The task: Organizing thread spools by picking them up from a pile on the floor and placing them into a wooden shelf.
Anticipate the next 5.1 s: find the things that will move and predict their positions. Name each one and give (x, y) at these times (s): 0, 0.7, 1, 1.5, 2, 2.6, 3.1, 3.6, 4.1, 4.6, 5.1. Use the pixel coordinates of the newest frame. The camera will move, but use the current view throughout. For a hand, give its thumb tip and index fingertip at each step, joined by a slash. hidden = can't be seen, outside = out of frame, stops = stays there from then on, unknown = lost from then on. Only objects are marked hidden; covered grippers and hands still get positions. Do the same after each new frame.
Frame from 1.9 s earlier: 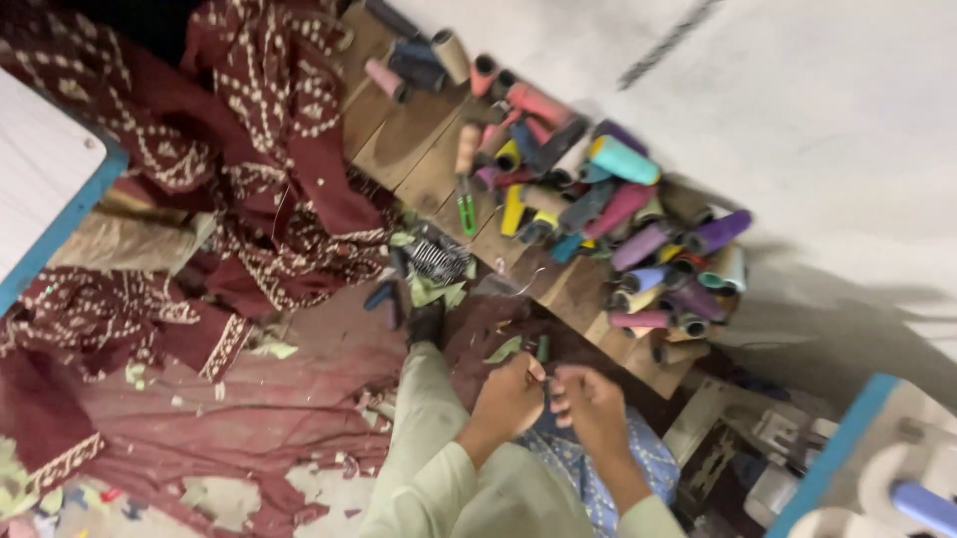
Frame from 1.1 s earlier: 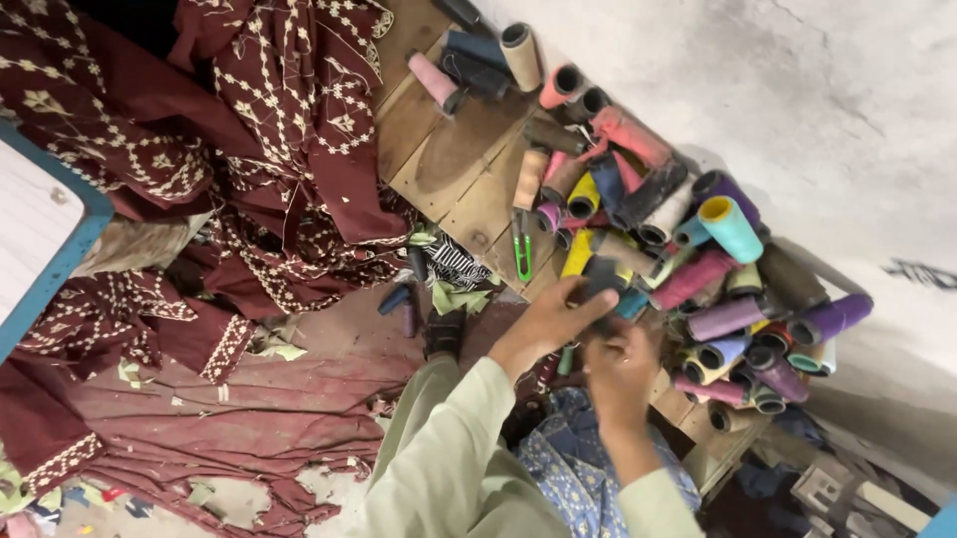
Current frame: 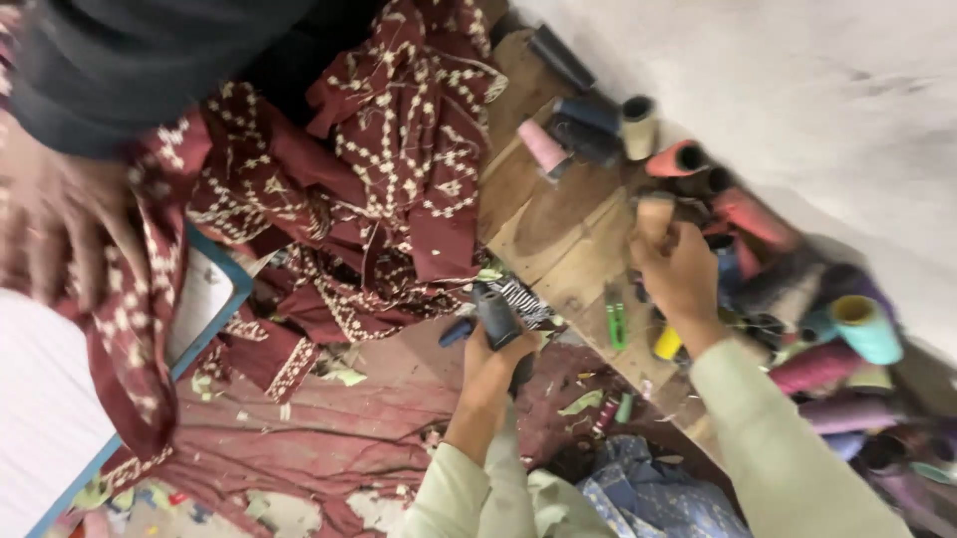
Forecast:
gray thread spool: (495, 314) outside hidden hidden hidden hidden hidden hidden hidden hidden hidden
peach thread spool: (653, 224) outside hidden hidden hidden hidden hidden hidden hidden hidden hidden

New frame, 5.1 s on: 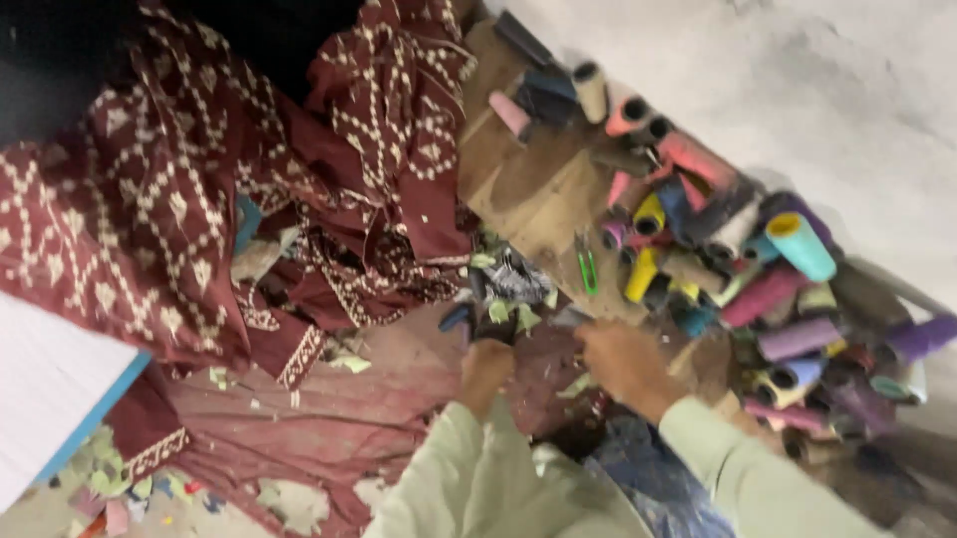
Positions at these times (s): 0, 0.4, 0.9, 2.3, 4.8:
pale pink thread spool: (510, 114) (510, 114) (491, 131) hidden hidden
olive brown thread spool: (616, 155) (616, 155) (593, 168) (482, 258) outside
left hand: (501, 368)/(509, 364) (506, 127)/(497, 141) (511, 115)/(500, 129) (507, 255)/(499, 237) unknown
right hand: (594, 352)/(583, 340) (615, 191)/(616, 173) (591, 174)/(604, 145) (538, 224)/(536, 237) unknown

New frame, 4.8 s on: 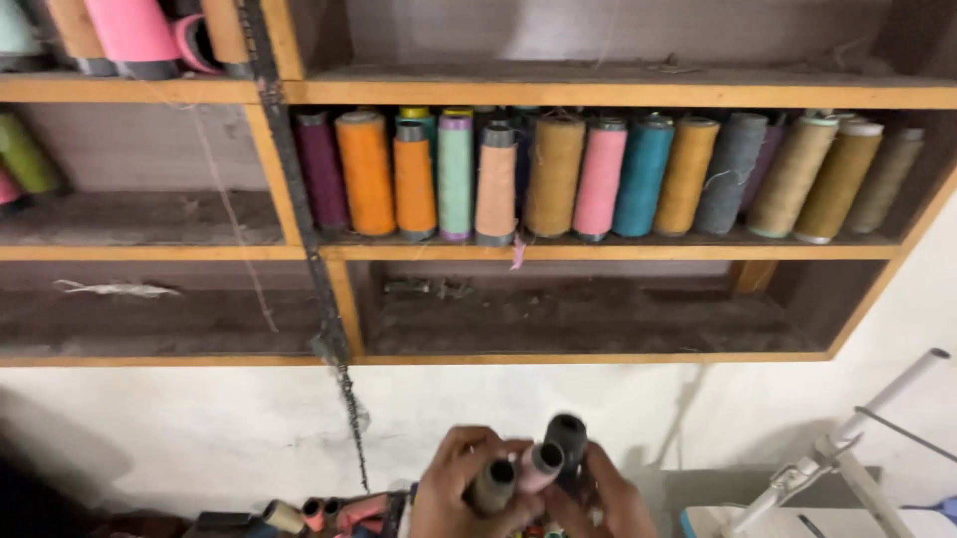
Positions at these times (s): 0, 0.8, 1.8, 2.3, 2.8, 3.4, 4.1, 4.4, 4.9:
pale pink thread spool: (538, 466) (399, 284) (372, 282) (372, 282) (372, 282) hidden hidden hidden hidden
olive brown thread spool: (490, 487) (400, 317) (391, 334) (397, 334) (410, 278) (377, 284) hidden hidden hidden
black thread spool: (565, 451) (439, 293) (409, 265) (403, 278) (403, 278) (403, 278) hidden hidden hidden
left hand: (536, 495)/(528, 449) (411, 337)/(375, 294) (396, 352)/(376, 329) (412, 353)/(385, 317) (424, 354)/(406, 304) (396, 373)/(373, 316) outside outside outside
right hand: (545, 485)/(548, 460) (416, 335)/(442, 291) (428, 305)/(428, 312) (388, 348)/(391, 348) (419, 308)/(433, 294) (396, 331)/(393, 317) outside outside outside

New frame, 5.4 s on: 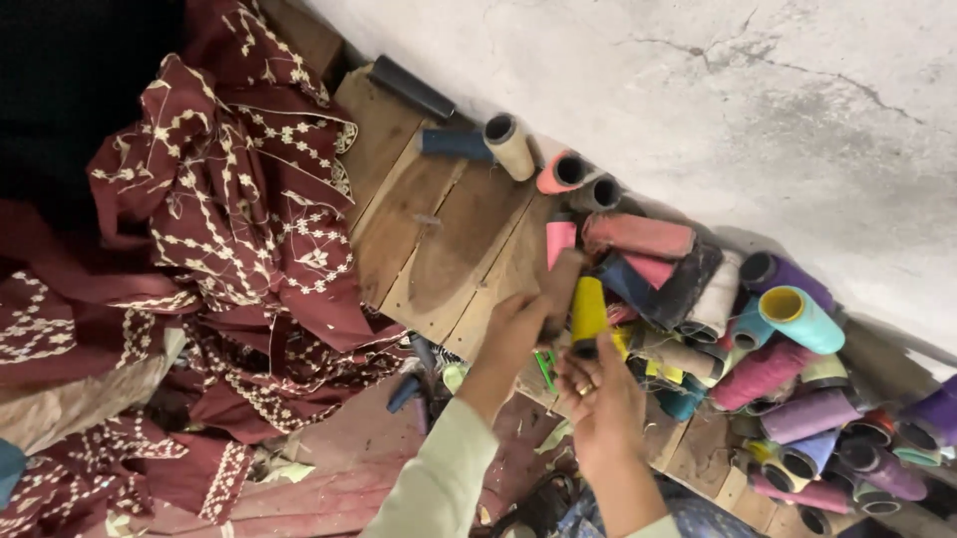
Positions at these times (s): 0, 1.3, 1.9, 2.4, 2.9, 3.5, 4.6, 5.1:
tan thread spool: (561, 291) (448, 316) (416, 334) (373, 345) (443, 332) (460, 301) hidden hidden
yellow thread spool: (588, 314) (468, 378) (439, 390) (394, 403) (449, 388) (486, 328) outside hidden
navy blue thread spool: (628, 284) (628, 284) (628, 284) (628, 284) (568, 286) (516, 313) outside hidden
left hand: (550, 306)/(557, 308) (482, 392)/(474, 332) (455, 406)/(447, 376) (409, 416)/(410, 376) (457, 392)/(463, 364) (492, 334)/(485, 306) unknown
right hand: (604, 336)/(582, 341) (521, 383)/(516, 390) (559, 370)/(554, 362) (485, 413)/(475, 422) (525, 315)/(553, 274) (509, 356)/(529, 303) outside unknown

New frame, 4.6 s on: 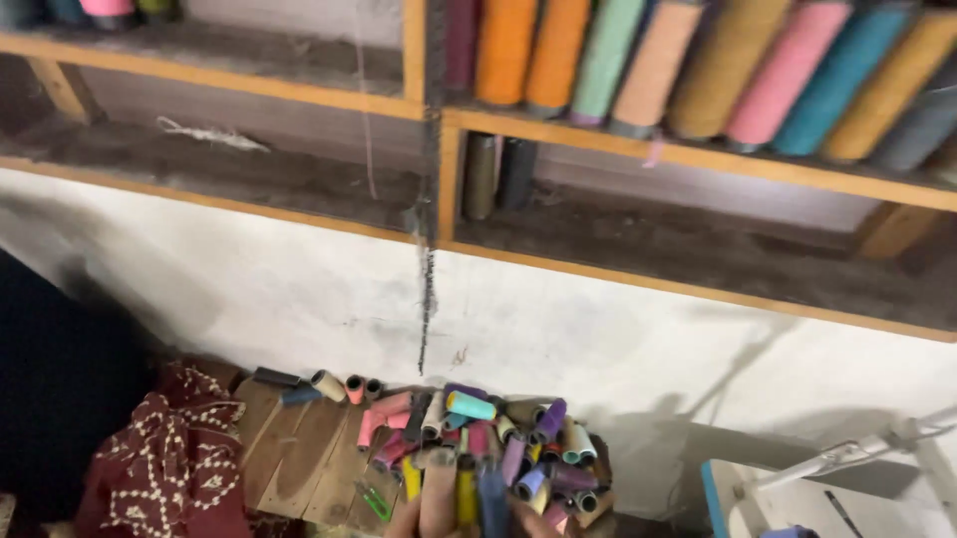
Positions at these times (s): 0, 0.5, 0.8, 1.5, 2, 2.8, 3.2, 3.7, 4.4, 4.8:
tan thread spool: (438, 493) (490, 270) (466, 226) (463, 217) (456, 253) (526, 196) (523, 188) hidden hidden hidden
yellow thread spool: (467, 493) (510, 252) (484, 212) (496, 207) (477, 189) (477, 180) (477, 183) (492, 195) stops
navy blue thread spool: (493, 498) (609, 261) (523, 192) (530, 177) (530, 177) (530, 177) hidden hidden hidden hidden
left hand: (483, 509)/(426, 485) (532, 301)/(497, 277) (508, 248)/(460, 226) (505, 231)/(467, 221) (489, 260)/(465, 267) (494, 294)/(494, 239) (484, 294)/(490, 241) outside outside/(369, 536) (339, 454)/(357, 470)
right hand: (502, 519)/(509, 490) (559, 287)/(596, 247) (517, 226)/(530, 202) (493, 261)/(509, 220) (486, 242)/(496, 221) (514, 219)/(535, 204) (502, 217)/(538, 200) (415, 529)/(407, 528) (393, 461)/(375, 445) (345, 487)/(337, 473)

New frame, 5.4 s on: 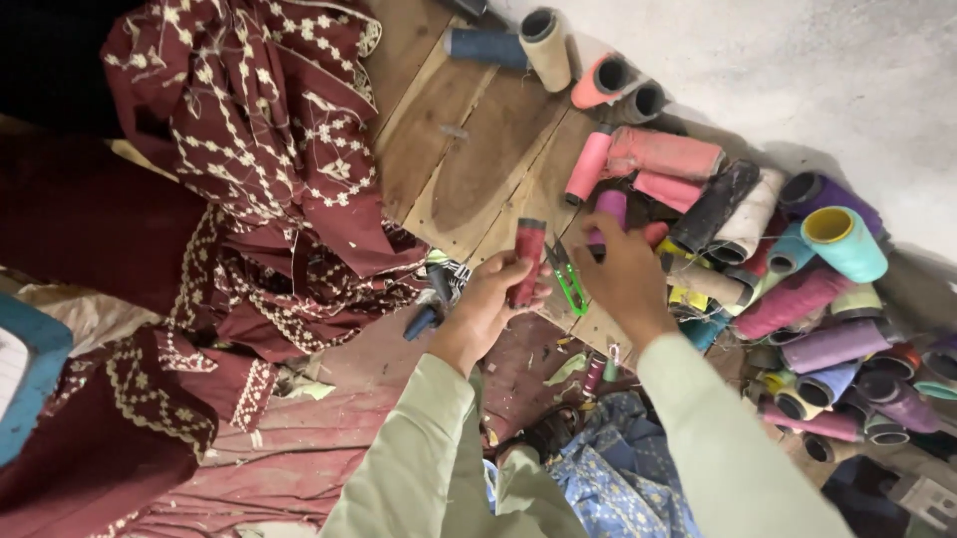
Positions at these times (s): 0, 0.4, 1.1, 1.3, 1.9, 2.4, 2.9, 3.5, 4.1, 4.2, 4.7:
dark red thread spool: (526, 263) (534, 279) (465, 255) (453, 249) (586, 387) hidden hidden hidden hidden hidden hidden
magenta purple thread spool: (607, 220) (628, 293) (500, 263) (490, 259) (617, 396) outside hidden hidden hidden hidden hidden
bright pink thread spool: (588, 166) (588, 166) (588, 166) (579, 160) (639, 429) outside hidden hidden hidden hidden hidden
left hand: (535, 256)/(538, 254) (544, 296)/(536, 269) (530, 264)/(507, 250) (521, 271)/(497, 248) (658, 450)/(653, 387) unknown
right hand: (573, 251)/(584, 230) (607, 326)/(636, 284) (574, 226)/(566, 224) (559, 185)/(580, 185) (662, 400)/(662, 353) outside unknown

